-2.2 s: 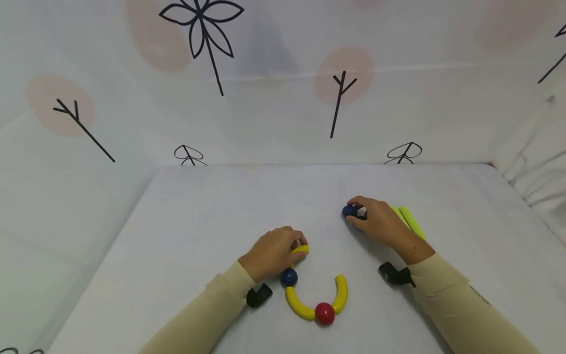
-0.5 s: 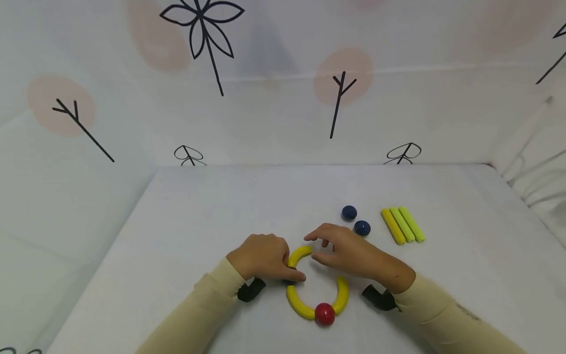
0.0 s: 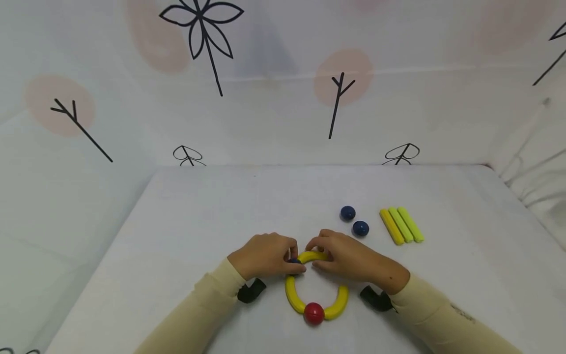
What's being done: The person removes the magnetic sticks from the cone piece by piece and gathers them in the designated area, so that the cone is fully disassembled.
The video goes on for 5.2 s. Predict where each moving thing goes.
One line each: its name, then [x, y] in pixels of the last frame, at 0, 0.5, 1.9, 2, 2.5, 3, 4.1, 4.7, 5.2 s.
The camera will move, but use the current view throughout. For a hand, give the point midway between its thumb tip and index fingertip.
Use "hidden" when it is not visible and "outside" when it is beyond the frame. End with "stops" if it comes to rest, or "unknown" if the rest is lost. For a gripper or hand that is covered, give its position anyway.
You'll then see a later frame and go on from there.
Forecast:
curved yellow magnetic stick: [312, 256] [316, 255] [321, 240] [321, 235] [321, 235] [313, 230] stops
curved yellow magnetic stick: [292, 295] [289, 292] [288, 292] [288, 291] [288, 291] [288, 291] [295, 275] stops
curved yellow magnetic stick: [339, 305] [334, 308] [331, 311] [332, 310] [331, 310] [332, 310] [328, 306] [324, 316] [323, 315]
dark blue magnetic ball: [294, 264] [295, 261] [296, 262] [295, 261] [296, 262] [295, 262] [308, 252] [315, 250] [358, 203]
red magnetic ball: [314, 314] [307, 310] [305, 311] [304, 310] [304, 310] [304, 310] [303, 297] [298, 300] [298, 300]
right hand: [318, 260] [322, 261] [329, 245] [329, 241] [331, 239] [332, 232] [316, 254] [320, 253] [363, 205]

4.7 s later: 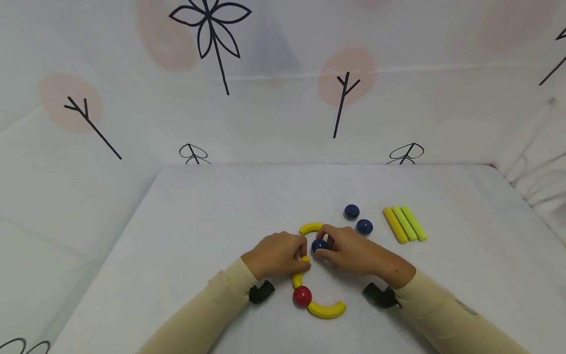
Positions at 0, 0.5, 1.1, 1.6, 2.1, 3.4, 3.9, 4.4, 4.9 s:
curved yellow magnetic stick: [298, 274] [297, 275] [296, 274] [297, 273] [303, 266] [326, 255] [325, 247] [321, 235] [324, 243]
curved yellow magnetic stick: [327, 312] [326, 311] [327, 311] [326, 311] [327, 308] [306, 294] [297, 295] stops
dark blue magnetic ball: [319, 247] [362, 202] [367, 213] stops
red magnetic ball: [302, 296] [302, 296] [301, 296] [302, 296] [303, 289] [305, 261] stops
right hand: [324, 250] [366, 203] [374, 212] [373, 208] [344, 231] [335, 262] [332, 253] [327, 242] [332, 246]

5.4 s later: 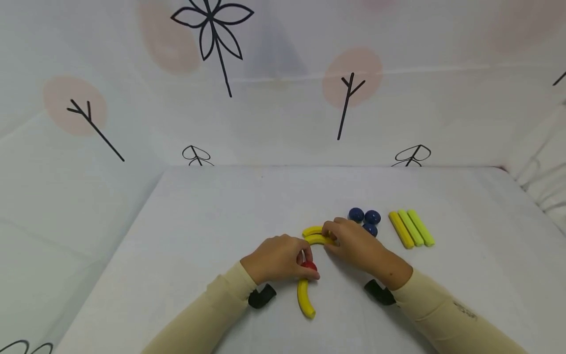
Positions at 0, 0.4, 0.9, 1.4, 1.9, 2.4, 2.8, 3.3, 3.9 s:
curved yellow magnetic stick: [304, 301] [305, 297] [297, 284] [299, 288] [298, 287] [298, 287] [300, 286] [303, 280] [320, 248]
red magnetic ball: [309, 269] [310, 265] [314, 262] [317, 267] [319, 266] [344, 226] [367, 241] [369, 250] [371, 253]
left hand: [321, 274] [324, 270] [327, 263] [315, 277] [316, 278] [316, 279] [318, 278] [317, 278] [331, 253]
right hand: [332, 244] [335, 242] [339, 255] [332, 267] [323, 270] [348, 231] [371, 245] [374, 253] [377, 258]

